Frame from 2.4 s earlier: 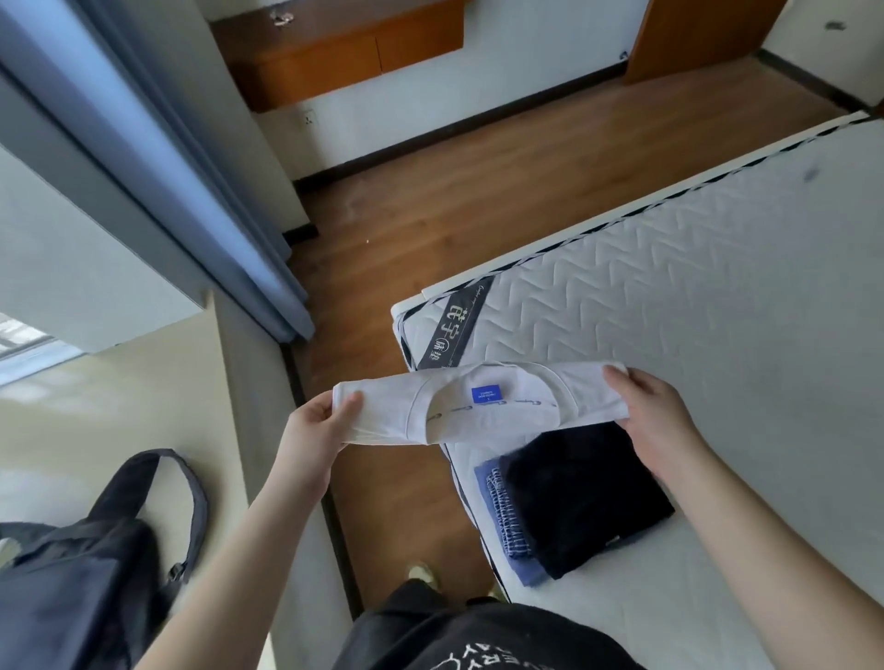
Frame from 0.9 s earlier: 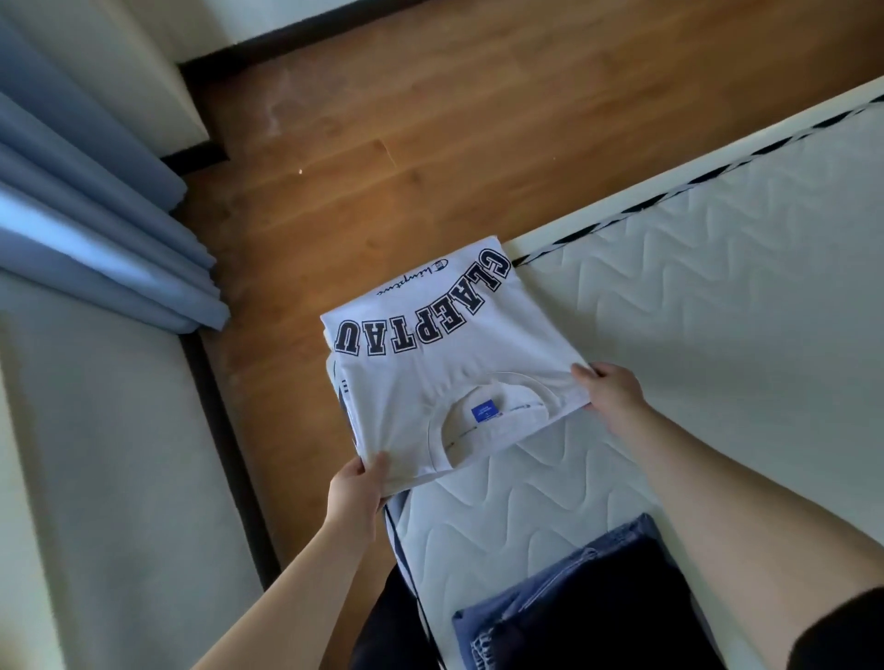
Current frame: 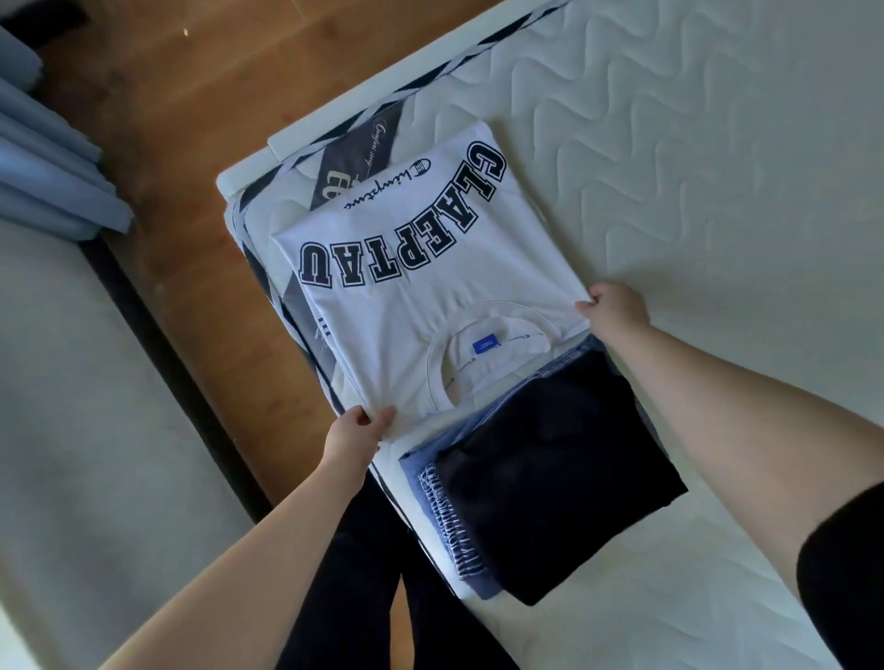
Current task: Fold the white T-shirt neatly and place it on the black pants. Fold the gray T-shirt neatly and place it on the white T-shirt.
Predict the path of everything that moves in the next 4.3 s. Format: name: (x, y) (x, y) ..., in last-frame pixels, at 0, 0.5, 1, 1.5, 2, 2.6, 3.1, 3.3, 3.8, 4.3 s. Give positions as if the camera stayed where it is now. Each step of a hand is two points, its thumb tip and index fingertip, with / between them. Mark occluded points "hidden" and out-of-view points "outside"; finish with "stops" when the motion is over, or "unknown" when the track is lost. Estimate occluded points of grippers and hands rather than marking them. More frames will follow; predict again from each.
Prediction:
left hand: (391, 404)/(385, 417) (349, 352)/(342, 344) (371, 243)/(355, 197) (366, 260)/(337, 212) (348, 259)/(329, 211) (350, 391)/(327, 296) outside outside unknown
right hand: (580, 302)/(587, 300) (551, 255)/(564, 238) (407, 193)/(413, 154) (437, 171)/(449, 138) (502, 203)/(521, 167) (541, 369)/(566, 299) outside/(584, 647) outside outside unknown

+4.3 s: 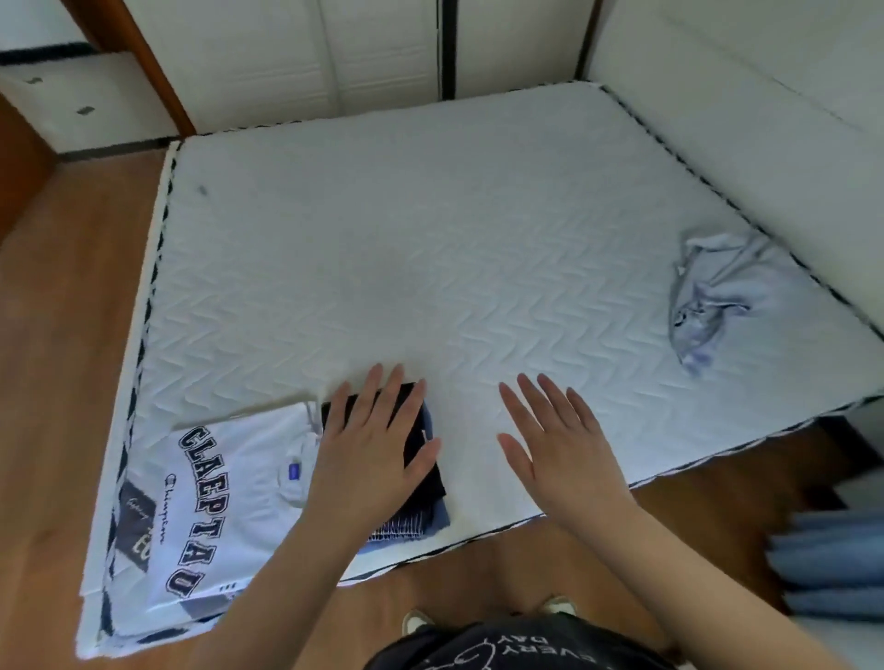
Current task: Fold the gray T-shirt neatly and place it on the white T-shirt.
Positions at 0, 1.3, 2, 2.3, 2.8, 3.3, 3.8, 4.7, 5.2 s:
gray T-shirt with plaid collar: (721, 287) (721, 287) (721, 287) (721, 287) (721, 287) (721, 287) (721, 287) (739, 277) (782, 255)
left hand: (431, 437)/(414, 392) (832, 334)/(805, 319) outside outside outside/(871, 255) (849, 268)/(843, 243) (775, 309)/(760, 288) (719, 330)/(715, 329) (761, 259)/(756, 259)
right hand: (503, 432)/(506, 386) outside outside outside outside outside (813, 283)/(793, 269) (759, 300)/(756, 304) (835, 246)/(846, 243)

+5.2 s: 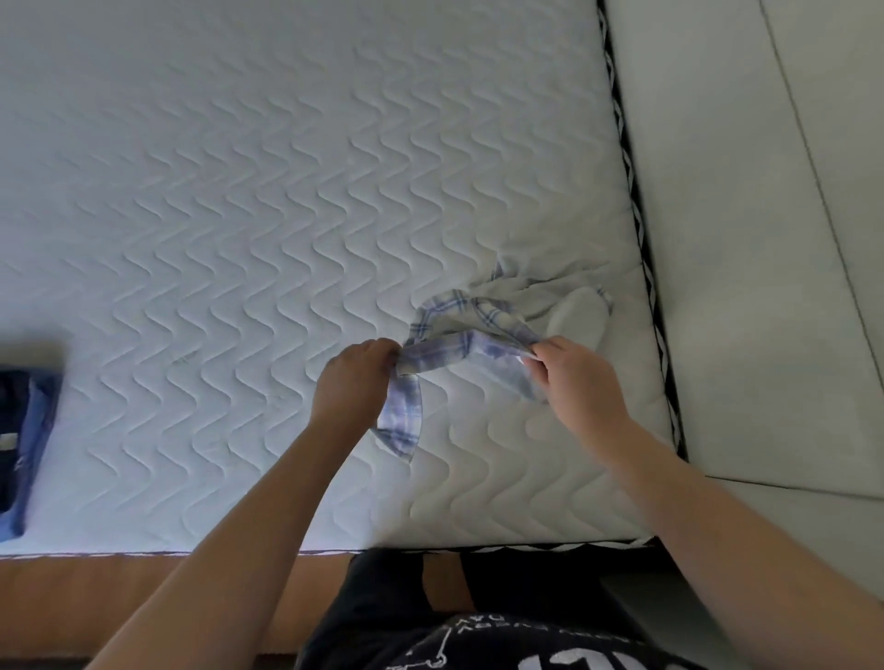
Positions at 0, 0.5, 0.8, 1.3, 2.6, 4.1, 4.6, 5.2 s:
gray T-shirt with plaid collar: (495, 338) (360, 375) (238, 395) (209, 399) (336, 316) (344, 340) (311, 345) (268, 345)
left hand: (385, 357)/(394, 351) (201, 338)/(214, 311) outside (50, 283)/(46, 261) (305, 329)/(318, 307) (271, 394)/(290, 391) (295, 404)/(307, 384) (255, 396)/(238, 313)
right hand: (531, 363)/(542, 366) (436, 328)/(439, 321) (303, 285)/(331, 271) (312, 255)/(337, 255) (364, 307)/(370, 286) (422, 406)/(436, 386) (355, 449)/(375, 393) (335, 384)/(328, 390)

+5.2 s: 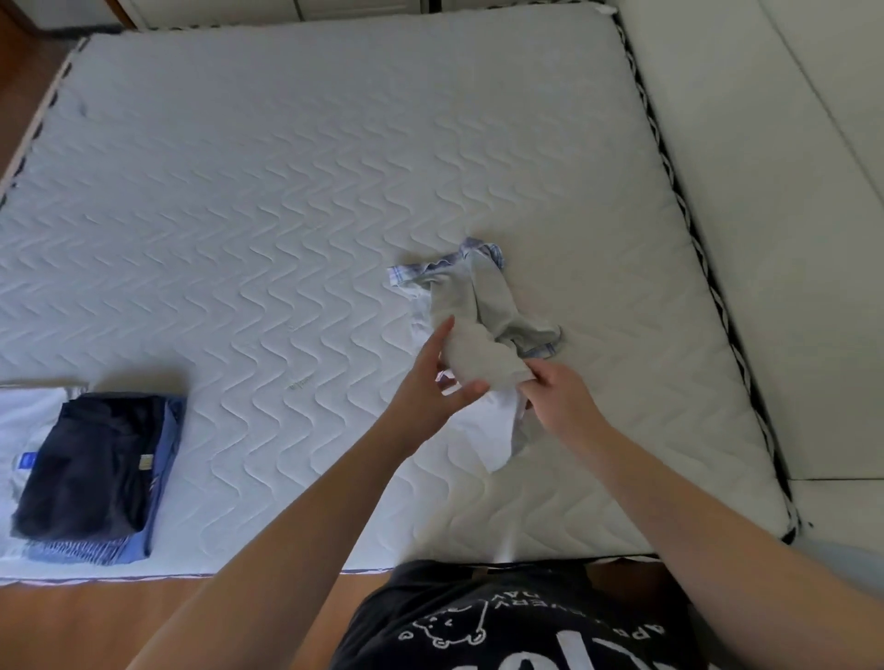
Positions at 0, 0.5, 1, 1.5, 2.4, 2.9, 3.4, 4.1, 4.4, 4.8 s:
gray T-shirt with plaid collar: (477, 345) (459, 338) (454, 367) (470, 369) (469, 366) (468, 367) (478, 380) (439, 329) (450, 298) (447, 213)
left hand: (489, 383)/(455, 319) (470, 370)/(463, 374) (397, 340)/(387, 342) (419, 392)/(411, 397) (431, 409)/(434, 406) (412, 419)/(420, 418) (341, 391)/(350, 386) (228, 301)/(237, 290) (214, 253)/(219, 238) (176, 66)/(184, 58)
right hand: (520, 381)/(511, 387) (504, 311)/(489, 323) (495, 361)/(516, 347) (538, 394)/(539, 387) (513, 459)/(521, 445) (528, 441)/(534, 443) (625, 409)/(620, 405) (696, 312)/(673, 304) (719, 246)/(700, 232) (718, 73)/(706, 61)

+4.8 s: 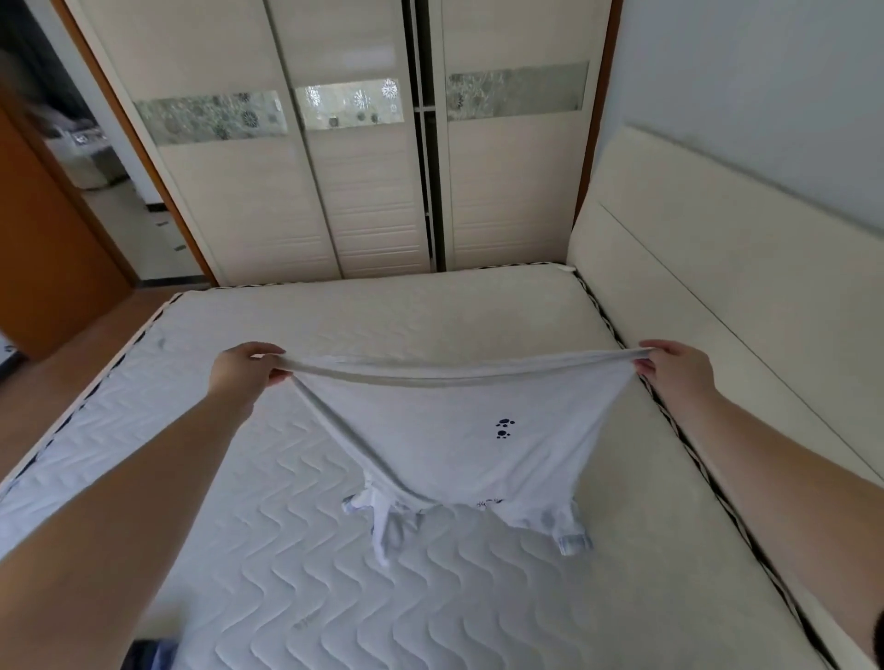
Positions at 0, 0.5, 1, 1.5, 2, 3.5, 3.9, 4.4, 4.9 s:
gray T-shirt with plaid collar: (463, 442) (445, 338) (445, 302) (465, 438) (469, 512) (479, 589) stops
left hand: (277, 361)/(284, 356) (274, 202)/(283, 208) (288, 211)/(287, 213) (322, 477)/(317, 475) (322, 647)/(322, 655) outside outside (358, 623)/(352, 618) (360, 507)/(346, 488)
right hand: (649, 358)/(639, 348) (613, 210)/(611, 211) (607, 220)/(608, 220) (598, 481)/(606, 485) (629, 632)/(632, 632) outside outside (493, 584)/(497, 571) (429, 495)/(436, 473)

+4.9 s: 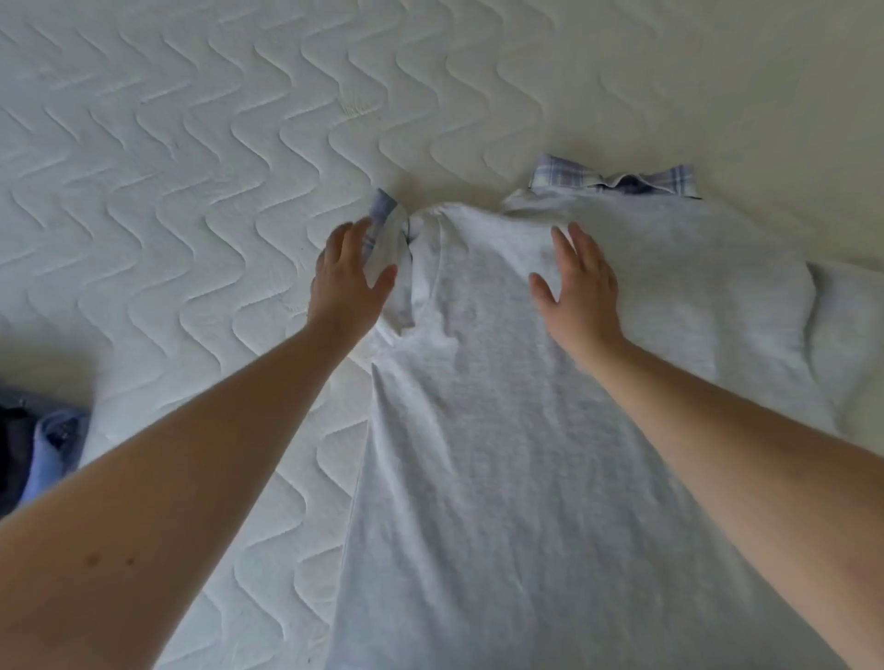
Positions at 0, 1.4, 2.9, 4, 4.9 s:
gray T-shirt with plaid collar: (594, 442) (599, 415) (587, 428) (587, 428) (599, 438)
left hand: (392, 267)/(364, 222) (305, 287)/(268, 288) outside (768, 427)/(799, 366) (754, 418)/(765, 293)
right hand: (537, 273)/(560, 229) (490, 277)/(490, 231) outside/(427, 638) (867, 447)/(873, 420) outside

